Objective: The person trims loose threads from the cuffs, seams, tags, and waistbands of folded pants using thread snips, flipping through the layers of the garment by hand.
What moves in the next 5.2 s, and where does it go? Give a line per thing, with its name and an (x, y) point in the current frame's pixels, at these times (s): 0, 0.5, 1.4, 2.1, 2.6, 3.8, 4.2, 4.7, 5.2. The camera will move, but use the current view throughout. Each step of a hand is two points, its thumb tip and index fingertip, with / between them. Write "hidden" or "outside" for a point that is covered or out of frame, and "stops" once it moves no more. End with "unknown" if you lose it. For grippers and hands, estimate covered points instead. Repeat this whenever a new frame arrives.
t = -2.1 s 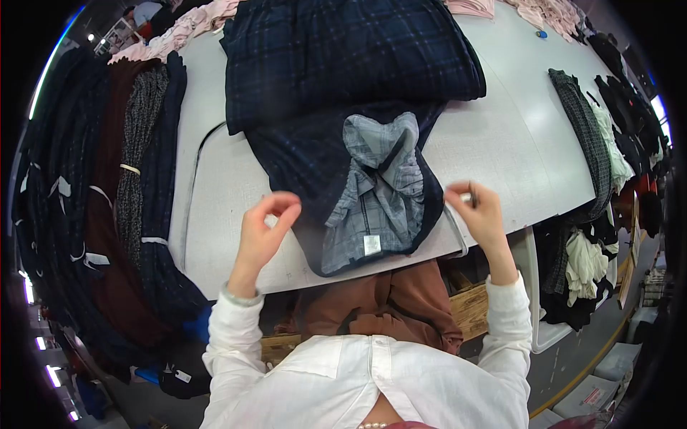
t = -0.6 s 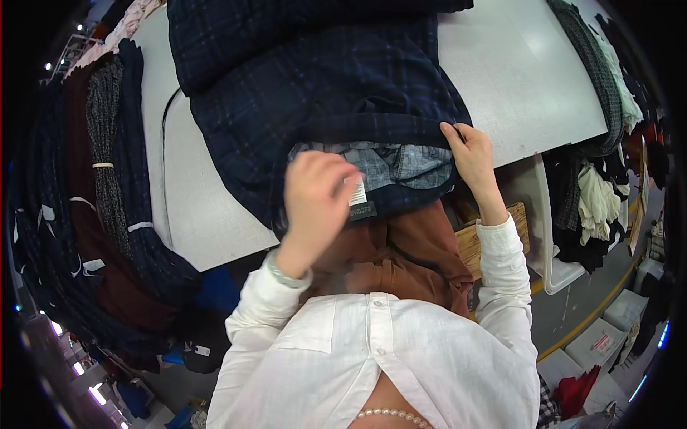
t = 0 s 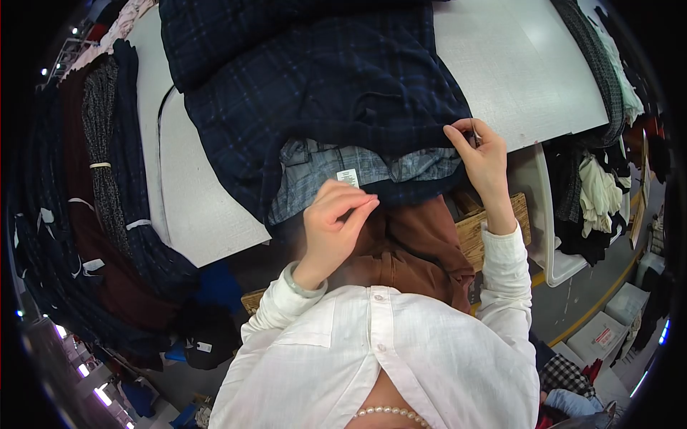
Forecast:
navy plaid pants: (322, 113) (328, 103) (339, 107) (313, 114) (300, 111) (278, 223) stops
navy plaid pants: (263, 19) (263, 19) (263, 19) (263, 19) (263, 19) (263, 19) outside (318, 130) (318, 130)
metal thread snips: (474, 134) (450, 140) (455, 176) (351, 186) (414, 173) (429, 139) (431, 140) (494, 149) (442, 228)
left hand: (371, 203)/(371, 200) (359, 145)/(363, 152) (367, 171)/(364, 175) (342, 191)/(339, 187) (267, 204)/(249, 180) (147, 34)/(148, 32) (165, 15)/(162, 20) (199, 209)/(192, 203) (261, 245)/(249, 227)
right hand: (451, 129)/(458, 131) (428, 141)/(434, 134) (430, 169)/(421, 167) (361, 183)/(359, 204) (415, 179)/(414, 164) (408, 135)/(416, 136) (413, 137)/(419, 137) (498, 139)/(470, 130) (423, 229)/(440, 189)

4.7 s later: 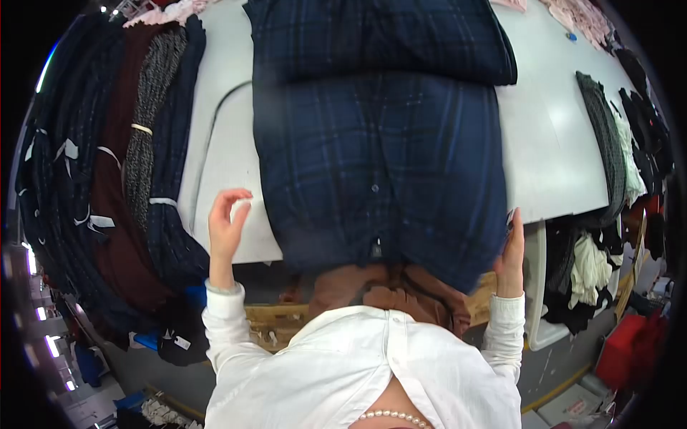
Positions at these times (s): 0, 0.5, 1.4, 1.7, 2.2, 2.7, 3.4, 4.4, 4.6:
navy plaid pants: (381, 172) (381, 172) (372, 172) (386, 151) (382, 148) (354, 135) (386, 131) (392, 115) (384, 128)
metal thread snips: (510, 220) (459, 276) hidden hidden (382, 186) (427, 158) (495, 116) (452, 170) (453, 170)
left hand: (254, 209)/(249, 202) (301, 259)/(299, 240) (248, 220)/(254, 210) (268, 182)/(280, 172) (320, 134)/(328, 134) (262, 109)/(285, 102) (403, 161)/(404, 167) (380, 178)/(381, 165) (356, 160)/(353, 158)
right hand: (515, 212)/(495, 202) (443, 275)/(466, 244) (453, 254)/(453, 244) (521, 166)/(508, 158) (378, 186)/(377, 174) (327, 133)/(339, 127) (473, 103)/(471, 104) (441, 169)/(438, 154) (429, 161)/(436, 170)

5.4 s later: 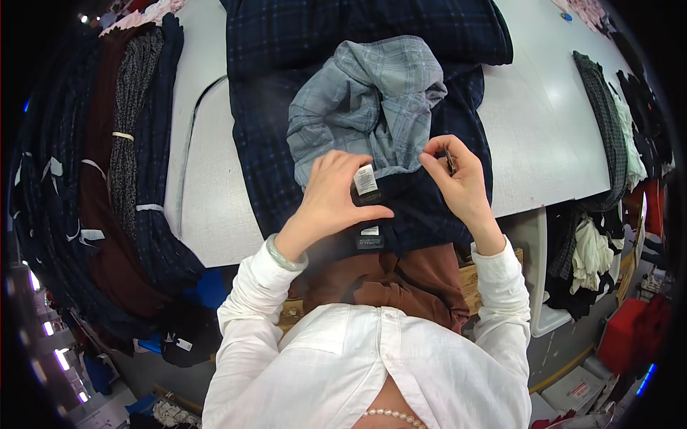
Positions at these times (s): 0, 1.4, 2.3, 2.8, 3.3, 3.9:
navy plaid pants: (370, 123) (365, 128) (365, 166) (370, 187) (360, 162) (330, 258)
metal thread snips: (449, 161) (391, 195) hidden hidden (439, 177) (456, 170)
left hand: (378, 196)/(369, 164) (366, 185)/(372, 190) (259, 215)/(254, 190) (278, 285)/(282, 277) (377, 237)/(391, 205) outside
right hand: (426, 160)/(428, 155) (387, 200)/(397, 192) (480, 185)/(480, 176) (524, 245)/(525, 229) (435, 174)/(436, 153) (447, 161)/(454, 146)

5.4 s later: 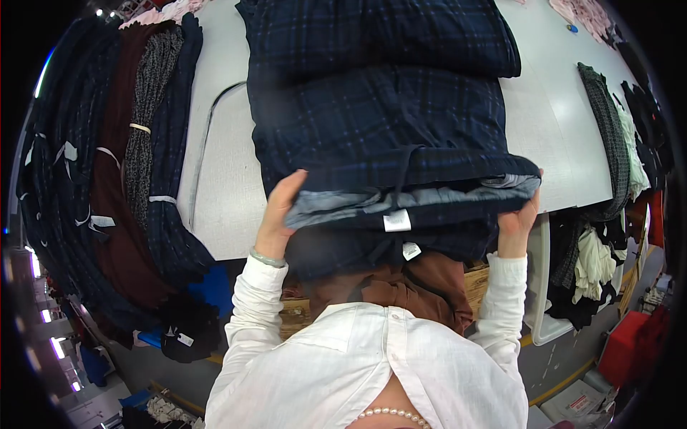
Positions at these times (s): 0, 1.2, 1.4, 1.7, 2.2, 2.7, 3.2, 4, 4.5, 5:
navy plaid pants: (386, 150) (364, 129) (368, 123) (377, 125) (414, 120) (409, 117) (393, 122) (392, 158) (390, 163) (393, 178)
metal thread snips: hidden hidden (433, 72) (455, 90) (513, 117) (482, 130) (453, 144) (484, 238) hidden hidden
left hand: (292, 175)/(301, 170) (254, 107)/(277, 99) (252, 106)/(250, 100) (391, 175)/(392, 169) (451, 124)/(456, 111) (348, 15)/(359, 2) (359, 167)/(358, 141) (338, 220)/(337, 203) (287, 244)/(279, 246) (270, 287)/(279, 274)
right hand: (538, 172)/(521, 159) (359, 144)/(356, 141) (401, 62)/(409, 51) (444, 94)/(441, 99) (500, 118)/(496, 119) (501, 112)/(500, 108) (433, 152)/(432, 143) (462, 238)/(463, 233) (500, 237)/(504, 228) (520, 254)/(524, 240)

